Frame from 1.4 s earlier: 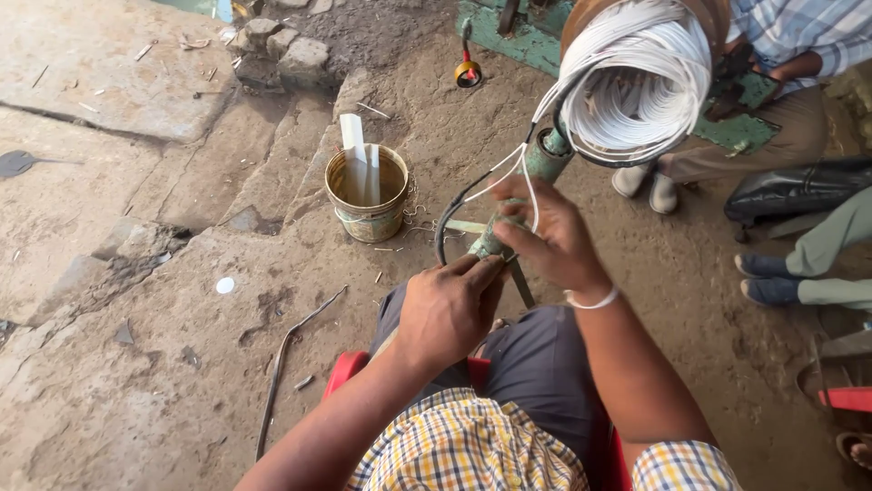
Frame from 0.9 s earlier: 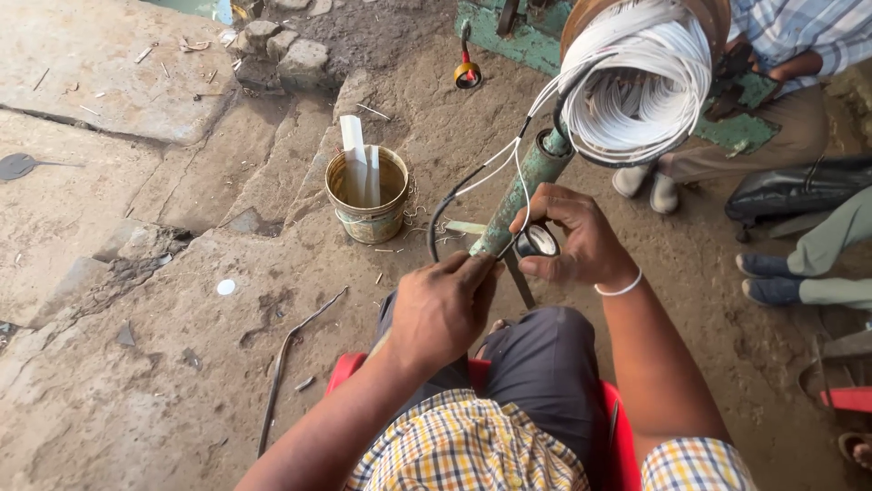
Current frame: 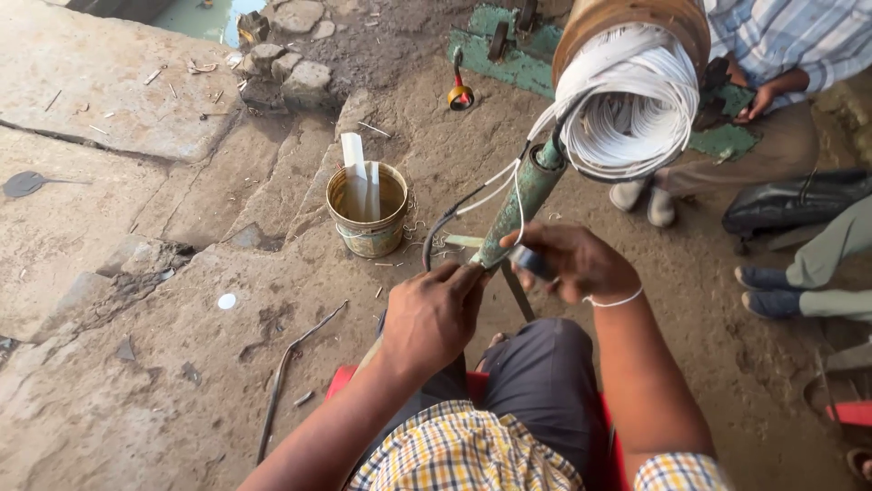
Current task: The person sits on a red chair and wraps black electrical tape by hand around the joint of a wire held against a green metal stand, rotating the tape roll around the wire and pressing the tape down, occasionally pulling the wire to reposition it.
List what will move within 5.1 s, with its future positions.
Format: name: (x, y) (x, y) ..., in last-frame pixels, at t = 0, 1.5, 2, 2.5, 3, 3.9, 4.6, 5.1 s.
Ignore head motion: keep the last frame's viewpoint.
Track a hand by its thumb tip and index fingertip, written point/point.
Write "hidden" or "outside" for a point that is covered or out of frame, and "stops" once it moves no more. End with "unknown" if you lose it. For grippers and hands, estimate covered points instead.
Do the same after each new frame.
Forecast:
black electrical tape roll: (533, 263) (508, 320) (492, 290) (531, 290) (585, 289) (597, 269) (595, 273) (544, 297)
grey cable with spliced wires: (428, 259) (459, 279) (447, 281) (513, 249) (493, 252) (439, 261) (458, 257) (447, 257)
left hand: (485, 283)/(484, 272) (521, 168)/(518, 184) (502, 212)/(513, 208) (545, 272)/(532, 230) (528, 254)/(507, 202) (465, 214)/(430, 155) (452, 271)/(505, 246) (435, 303)/(468, 280)
right hand: (524, 265)/(505, 243) (497, 348)/(505, 290) (468, 307)/(490, 261) (434, 282)/(449, 222) (646, 307)/(550, 257) (675, 250)/(563, 253) (666, 254)/(561, 267) (561, 321)/(539, 269)

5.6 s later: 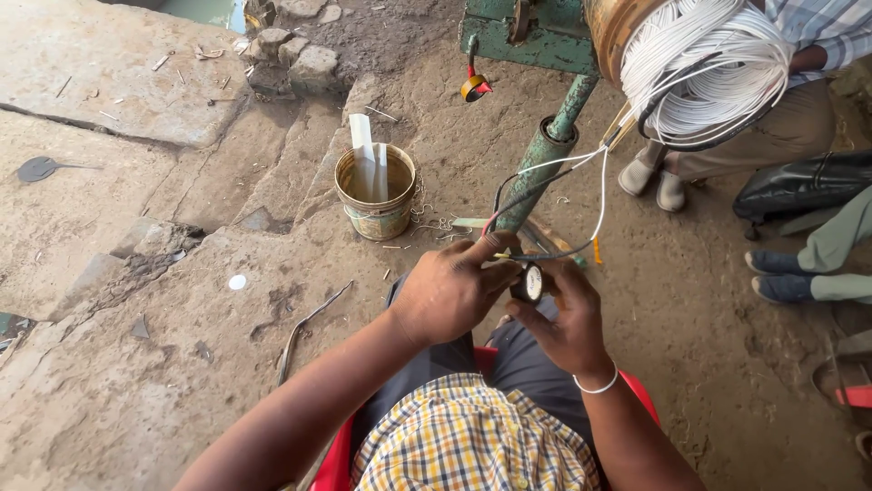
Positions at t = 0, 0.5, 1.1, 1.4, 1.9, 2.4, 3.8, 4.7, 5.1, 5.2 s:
black electrical tape roll: (529, 282) (532, 264) (508, 276) (508, 283) (503, 306) (496, 256) (498, 277) (470, 304) (457, 307) (450, 302)
grey cable with spliced wires: (493, 243) (492, 262) (475, 261) (475, 257) (477, 258) (468, 255) (459, 266) (426, 286) (406, 310) (407, 306)
left hand: (510, 289)/(518, 269) (473, 287)/(501, 272) (483, 288)/(505, 241) (480, 286)/(504, 263) (484, 296)/(498, 258) (483, 290)/(496, 268) (474, 313)/(486, 298) (449, 329)/(451, 295) (442, 358)/(443, 324) (437, 354)/(436, 324)
right hand: (509, 304)/(526, 259) (525, 290)/(538, 237) (496, 304)/(513, 234) (495, 313)/(511, 242) (489, 339)/(503, 280) (497, 280)/(534, 272) (497, 294)/(519, 269) (467, 346)/(481, 299) (462, 323)/(496, 310) (461, 320)/(484, 306)

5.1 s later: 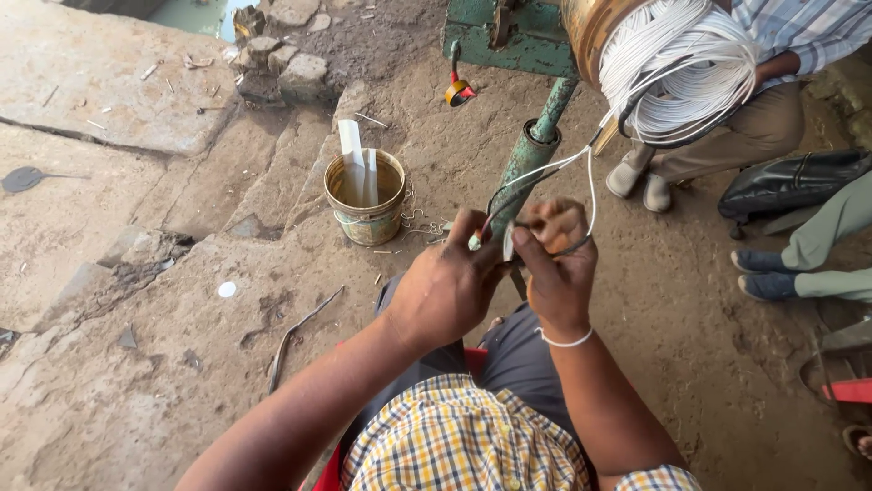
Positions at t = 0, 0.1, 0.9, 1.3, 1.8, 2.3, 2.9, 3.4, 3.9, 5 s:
black electrical tape roll: (511, 241) (505, 240) (523, 260) (531, 221) (532, 221) (539, 250) (514, 269) (504, 255) (525, 209) (542, 246)
grey cable with spliced wires: (480, 240) (479, 239) (493, 235) (499, 227) (501, 224) (502, 224) (473, 236) (471, 229) (491, 224) (498, 226)
left hand: (505, 271)/(504, 250) (500, 270)/(498, 252) (502, 257)/(502, 233) (516, 253)/(511, 238) (522, 250)/(520, 229) (515, 248)/(525, 228) (485, 266)/(497, 232) (493, 260)/(497, 241) (506, 251)/(512, 239) (517, 248)/(522, 229)
right hand: (516, 251)/(537, 244) (513, 251)/(528, 243) (518, 284)/(526, 238) (528, 226)/(548, 221) (536, 242)/(563, 233) (544, 279)/(547, 227) (507, 300)/(518, 248) (499, 272)/(508, 234) (517, 240)/(530, 220) (536, 265)/(543, 229)

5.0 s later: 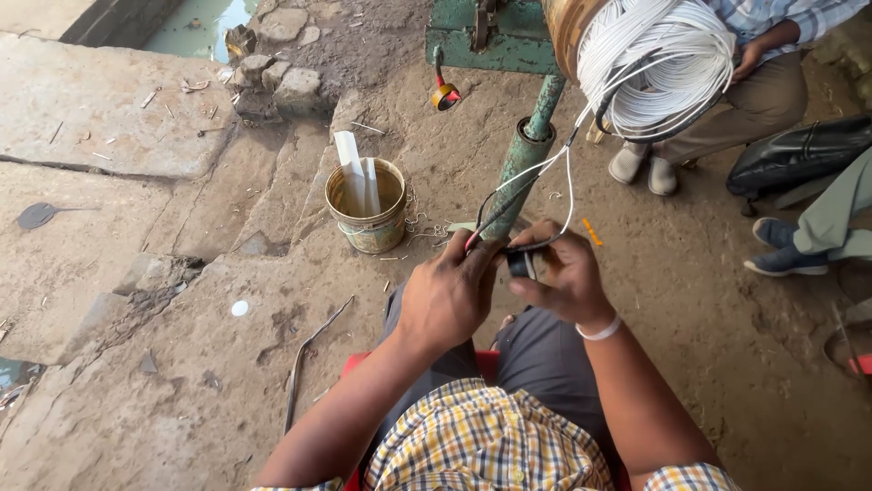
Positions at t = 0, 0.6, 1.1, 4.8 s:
black electrical tape roll: (522, 263) (528, 254) (514, 225) (487, 183)
grey cable with spliced wires: (473, 243) (482, 246) (479, 243) (429, 226)
left hand: (494, 267)/(499, 244) (500, 268)/(507, 249) (501, 265)/(505, 247) outside/(380, 444)
right hand: (516, 284)/(522, 244) (511, 267)/(523, 242) (513, 234)/(525, 224) (514, 288)/(511, 280)

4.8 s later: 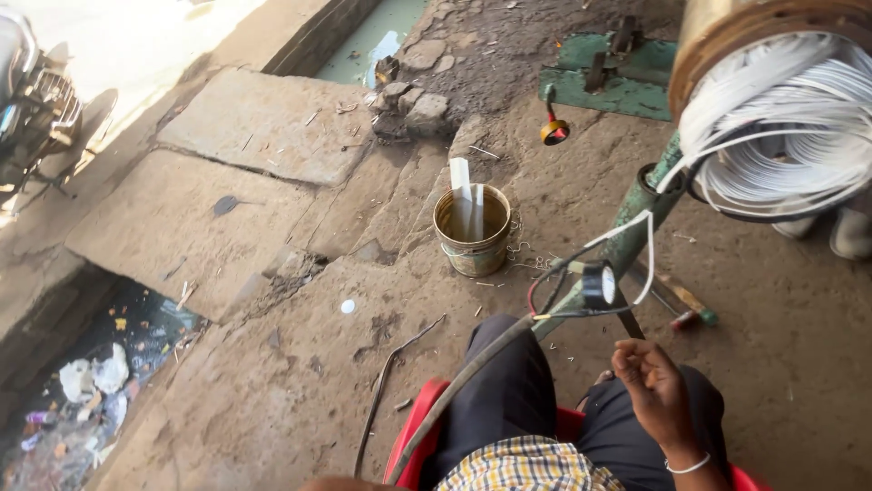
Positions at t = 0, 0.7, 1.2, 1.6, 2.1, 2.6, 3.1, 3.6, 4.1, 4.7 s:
smartphone in green case: hidden (470, 483) (592, 429) (692, 393) (671, 397) (651, 401) (648, 397) (650, 397) (657, 396) (665, 419)
left hand: outside outside/(504, 430) (542, 448)/(542, 328) outside/(612, 395) (618, 470)/(609, 406) (612, 454)/(603, 393) outside/(638, 439) (604, 471)/(606, 432) (536, 416)/(534, 409) outside
right hand: (620, 360)/(616, 349) (557, 433)/(551, 405) (682, 475)/(667, 384) (769, 385)/(671, 334) (741, 381)/(658, 344) (712, 379)/(636, 346) (708, 375)/(634, 346) (708, 377)/(633, 350) (717, 378)/(640, 344) (766, 405)/(640, 348)

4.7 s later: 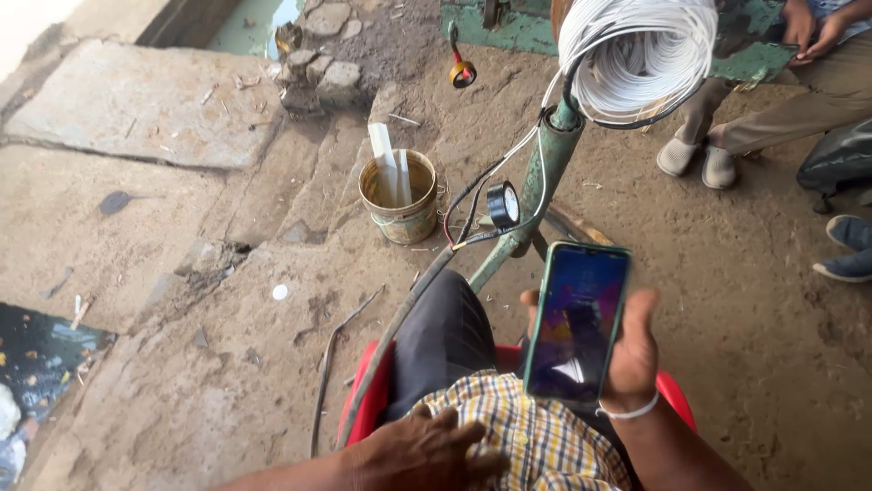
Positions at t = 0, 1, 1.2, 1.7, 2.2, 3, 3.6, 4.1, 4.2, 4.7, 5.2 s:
black electrical tape roll: (503, 205) (503, 205) (503, 205) (525, 229) (529, 236) (525, 227) (510, 231) (513, 216) (509, 231) (500, 205) (522, 236)
grey cable with spliced wires: (454, 247) (454, 247) (454, 247) (465, 221) (462, 225) (452, 233) (442, 228) (454, 236) (442, 231) stops
left hand: (484, 489)/(507, 462) (428, 472)/(472, 434) (471, 386)/(486, 326) (501, 250)/(506, 235) (508, 248)/(509, 236) (506, 246)/(499, 233) (497, 246)/(496, 222) (511, 250)/(509, 233) (501, 246)/(499, 231) (508, 250)/(508, 235) (500, 243)/(498, 226)
right hand: (650, 293)/(551, 269) (506, 424)/(504, 415) (536, 263)/(550, 226) (518, 260)/(521, 200) (510, 260)/(518, 223) (510, 253)/(514, 219) (516, 254)/(511, 219) (518, 203)/(540, 197) (510, 255)/(504, 225) (512, 221)/(531, 205) (522, 260)/(516, 215)

